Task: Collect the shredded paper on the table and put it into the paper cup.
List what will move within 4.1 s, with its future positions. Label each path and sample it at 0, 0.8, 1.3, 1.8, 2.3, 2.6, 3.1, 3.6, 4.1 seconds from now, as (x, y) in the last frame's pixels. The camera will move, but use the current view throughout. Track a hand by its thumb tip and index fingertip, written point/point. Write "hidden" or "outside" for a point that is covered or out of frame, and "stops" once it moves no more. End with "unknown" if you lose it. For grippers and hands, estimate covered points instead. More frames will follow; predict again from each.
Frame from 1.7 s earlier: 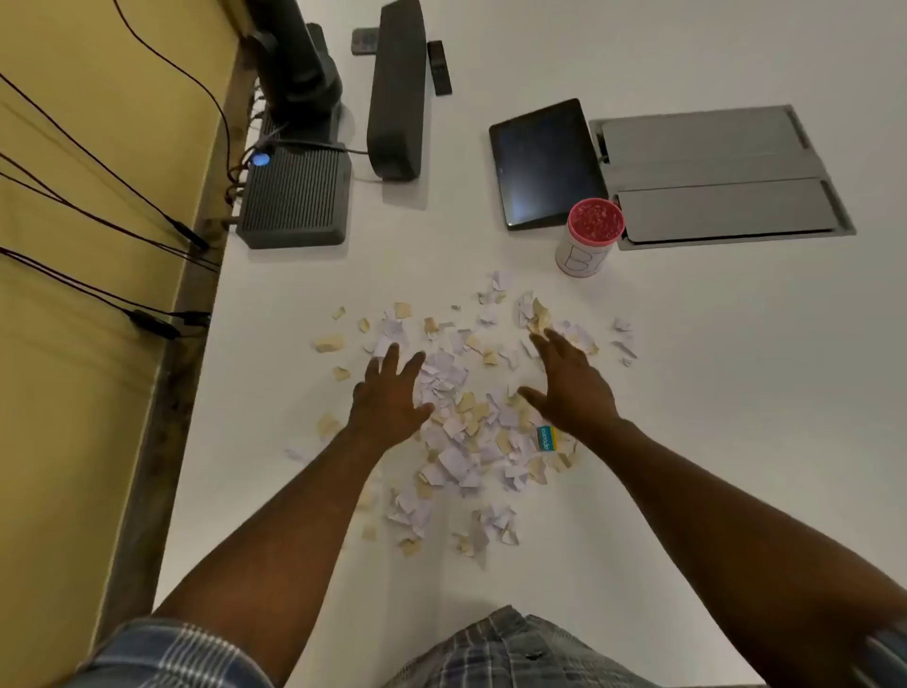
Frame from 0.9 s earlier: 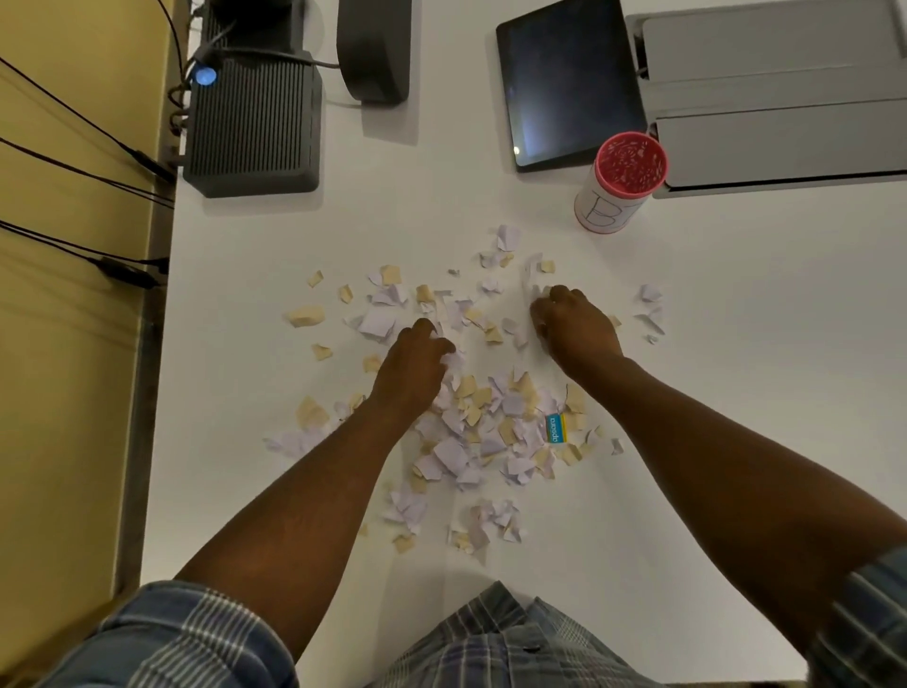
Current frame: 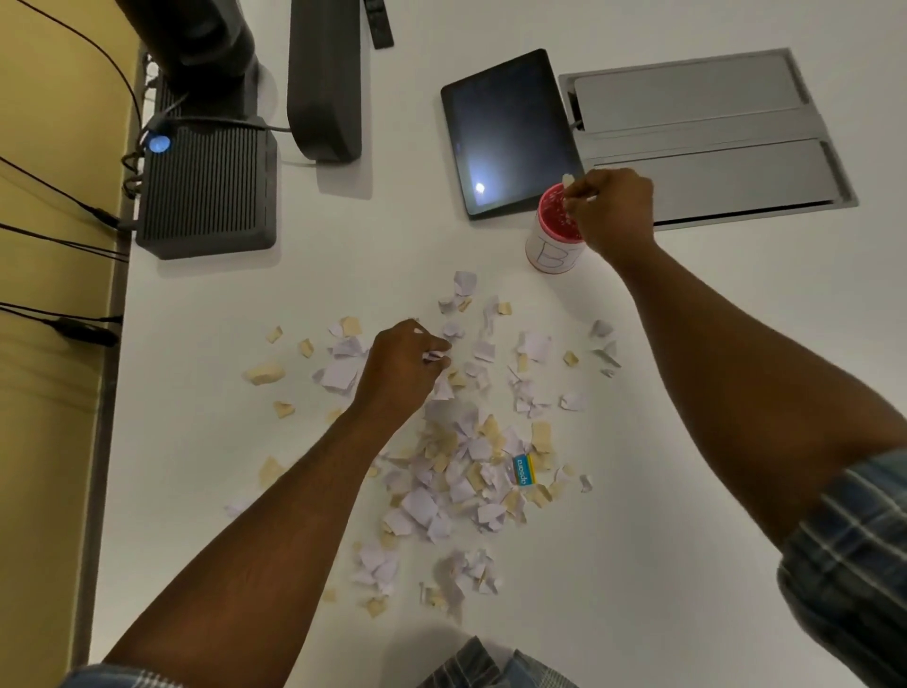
pile of shredded paper: (461, 468) (461, 468) (461, 468) (442, 451) (434, 452) (444, 455) (461, 469) stops
left hand: (446, 357)/(440, 342) (594, 182)/(588, 170) (594, 198)/(589, 182) (396, 356)/(357, 311) (412, 382)/(408, 348) (403, 385)/(410, 391) (422, 376)/(419, 381) (473, 306)/(464, 312) (590, 216)/(582, 195)
right hand: (569, 196)/(572, 189) (634, 266)/(625, 263) (584, 341)/(627, 311) (486, 369)/(523, 310) (442, 393)/(441, 349) (474, 381)/(464, 373) (586, 193)/(569, 192) (597, 164)/(590, 179) (611, 320)/(603, 315)

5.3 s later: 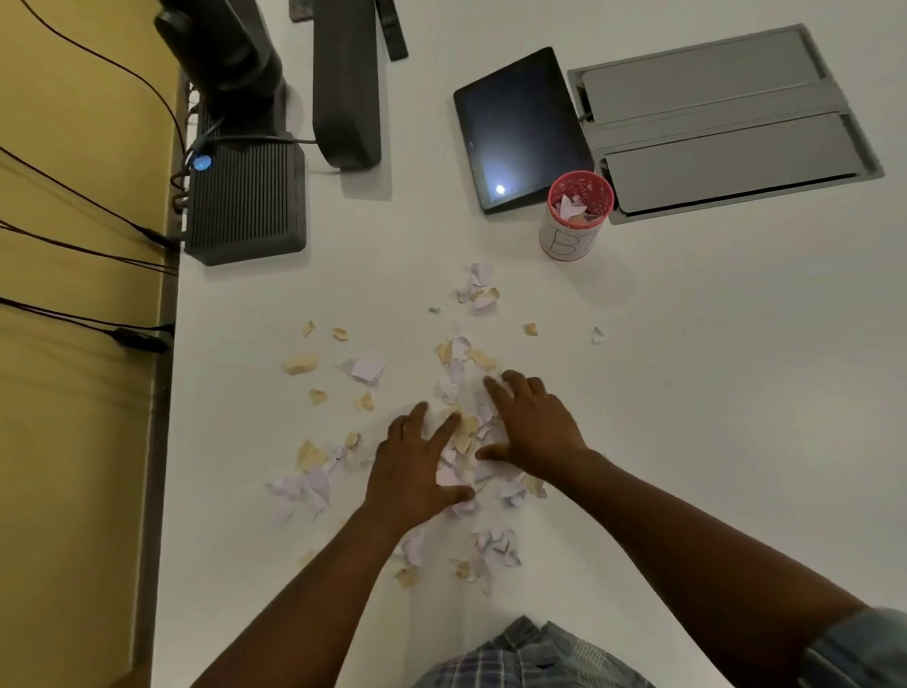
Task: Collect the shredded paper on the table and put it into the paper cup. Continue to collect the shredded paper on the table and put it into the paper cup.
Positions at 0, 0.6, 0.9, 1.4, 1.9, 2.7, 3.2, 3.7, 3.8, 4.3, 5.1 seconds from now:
pile of shredded paper: (465, 447) (474, 456) (477, 470) (477, 470) (477, 470) (477, 470) (477, 470) (477, 470) (477, 470) (461, 467) (448, 474)
left hand: (474, 488)/(451, 411) (450, 429)/(455, 420) (455, 389)/(453, 378) (485, 355)/(484, 345) (563, 208)/(555, 196) (601, 199)/(598, 180) (582, 217)/(588, 207) (415, 299)/(415, 286) (369, 334)/(360, 314) (366, 349)/(345, 317) (405, 436)/(352, 392)
right hand: (477, 452)/(488, 377) (506, 400)/(490, 393) (545, 295)/(537, 290) (567, 193)/(576, 190) (648, 197)/(636, 191) (595, 345)/(587, 333) (588, 352)/(581, 341) (527, 337)/(527, 322) (507, 328)/(511, 306) (443, 328)/(446, 286) (457, 450)/(464, 362)

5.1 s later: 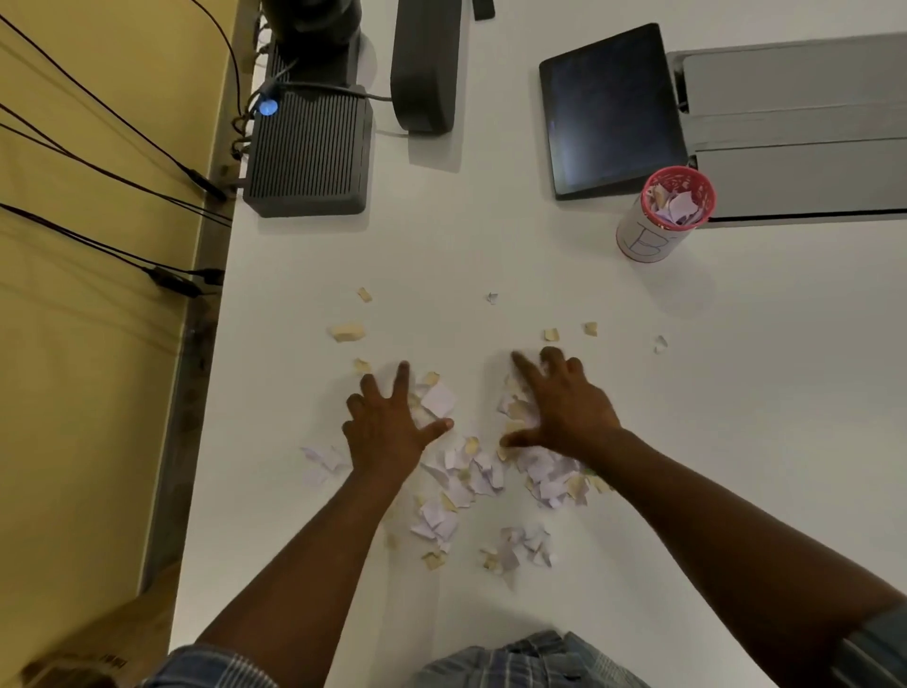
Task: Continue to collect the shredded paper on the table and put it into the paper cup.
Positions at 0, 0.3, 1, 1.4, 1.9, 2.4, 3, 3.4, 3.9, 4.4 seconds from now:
pile of shredded paper: (482, 461) (482, 454) (510, 469) (510, 469) (510, 469) (510, 469) (510, 469) (510, 469) (510, 469) (485, 463)
left hand: (449, 419)/(400, 366) (468, 419)/(468, 396) (508, 367)/(513, 363) (550, 321)/(554, 314) (653, 185)/(649, 175) (697, 203)/(687, 207) (696, 197)/(709, 173) (508, 247)/(515, 229) (384, 324)/(376, 290) (414, 373)/(402, 345)
right hand: (502, 442)/(520, 352) (503, 421)/(497, 408) (662, 228)/(656, 226) (667, 211)/(666, 207) (696, 181)/(690, 162) (762, 255)/(738, 242) (653, 335)/(664, 309) (585, 352)/(591, 325) (554, 334)/(557, 303) (494, 322)/(484, 285)

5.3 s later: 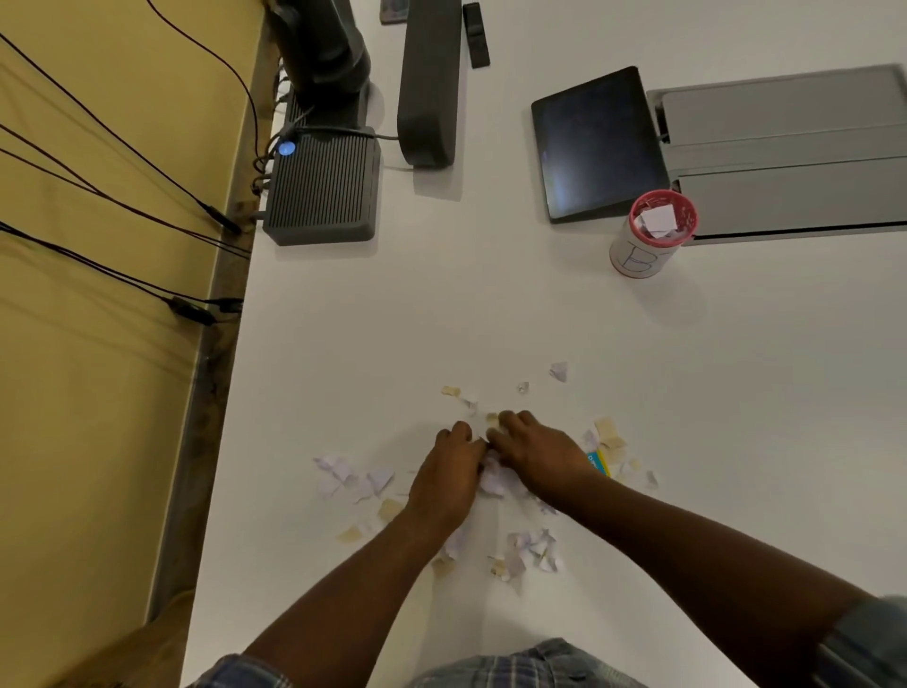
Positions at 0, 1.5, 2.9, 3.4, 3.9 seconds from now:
pile of shredded paper: (492, 475) (527, 482) stops
left hand: (481, 449)/(481, 454) (509, 352)/(504, 349) (666, 231)/(666, 220) (669, 211)/(681, 198) (665, 225)/(666, 223)
right hand: (502, 452)/(491, 426) (658, 231)/(663, 218) (625, 362)/(649, 331) stops

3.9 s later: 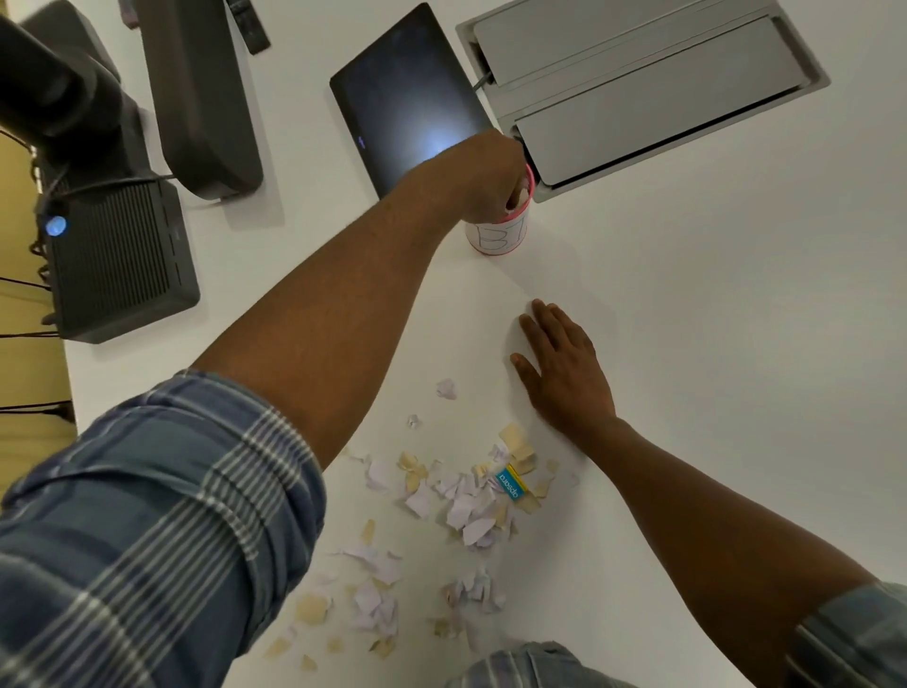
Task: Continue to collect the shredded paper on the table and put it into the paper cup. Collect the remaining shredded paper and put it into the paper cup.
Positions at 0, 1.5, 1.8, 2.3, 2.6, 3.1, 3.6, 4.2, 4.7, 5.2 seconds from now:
blue and yellow paper scrap: (510, 482) hidden hidden (521, 229) hidden hidden hidden (491, 214) hidden hidden
handful of paper scraps: hidden (411, 552) (406, 520) (406, 435) (411, 430) (410, 434) (411, 434) (418, 345) (506, 193) (513, 189)
left hand: (495, 198)/(500, 192) (410, 562)/(406, 530) (409, 521)/(405, 516) (409, 421)/(405, 419) (411, 411)/(403, 414) (409, 413)/(403, 418) (412, 415)/(404, 423) (424, 336)/(415, 337) (508, 179)/(497, 163) (520, 199)/(512, 178)
right hand: (516, 353)/(528, 312) (501, 504)/(488, 497) (495, 464)/(483, 462) (484, 249)/(495, 225) (484, 180)/(497, 167) (487, 200)/(492, 175) (490, 195)/(495, 180) (491, 170)/(505, 166) (563, 358)/(558, 337) (549, 374)/(558, 342)

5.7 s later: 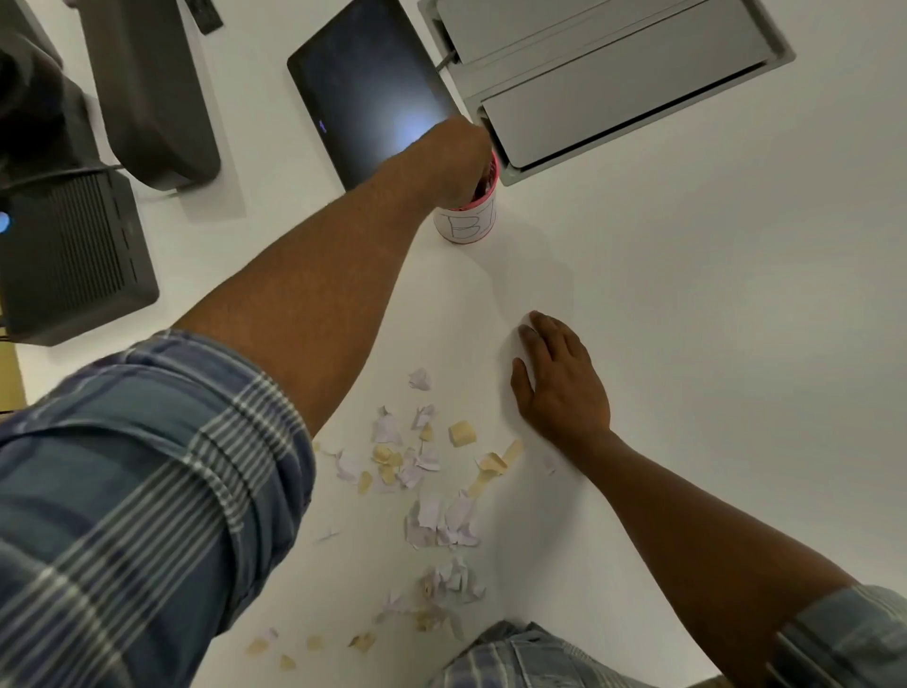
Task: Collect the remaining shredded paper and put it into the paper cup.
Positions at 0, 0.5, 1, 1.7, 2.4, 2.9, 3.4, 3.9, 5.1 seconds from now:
pile of shredded paper: (432, 496) (432, 496) (432, 496) (432, 496) (406, 488) (422, 507) (453, 515) stops
left hand: (463, 183)/(463, 172) (413, 201)/(418, 186) (322, 584)/(287, 544) (272, 584)/(189, 572) (355, 496)/(292, 468) (366, 471)/(363, 462) (370, 465)/(375, 464) (359, 440)/(369, 452) (351, 460)/(352, 435)
right hand: (522, 360)/(530, 327) (519, 361)/(527, 327) (504, 482)/(519, 415) (469, 491)/(489, 411) (375, 454)/(385, 377) (404, 465)/(401, 457) (417, 423)/(415, 418) (441, 164)/(449, 157) (446, 136)/(455, 126)

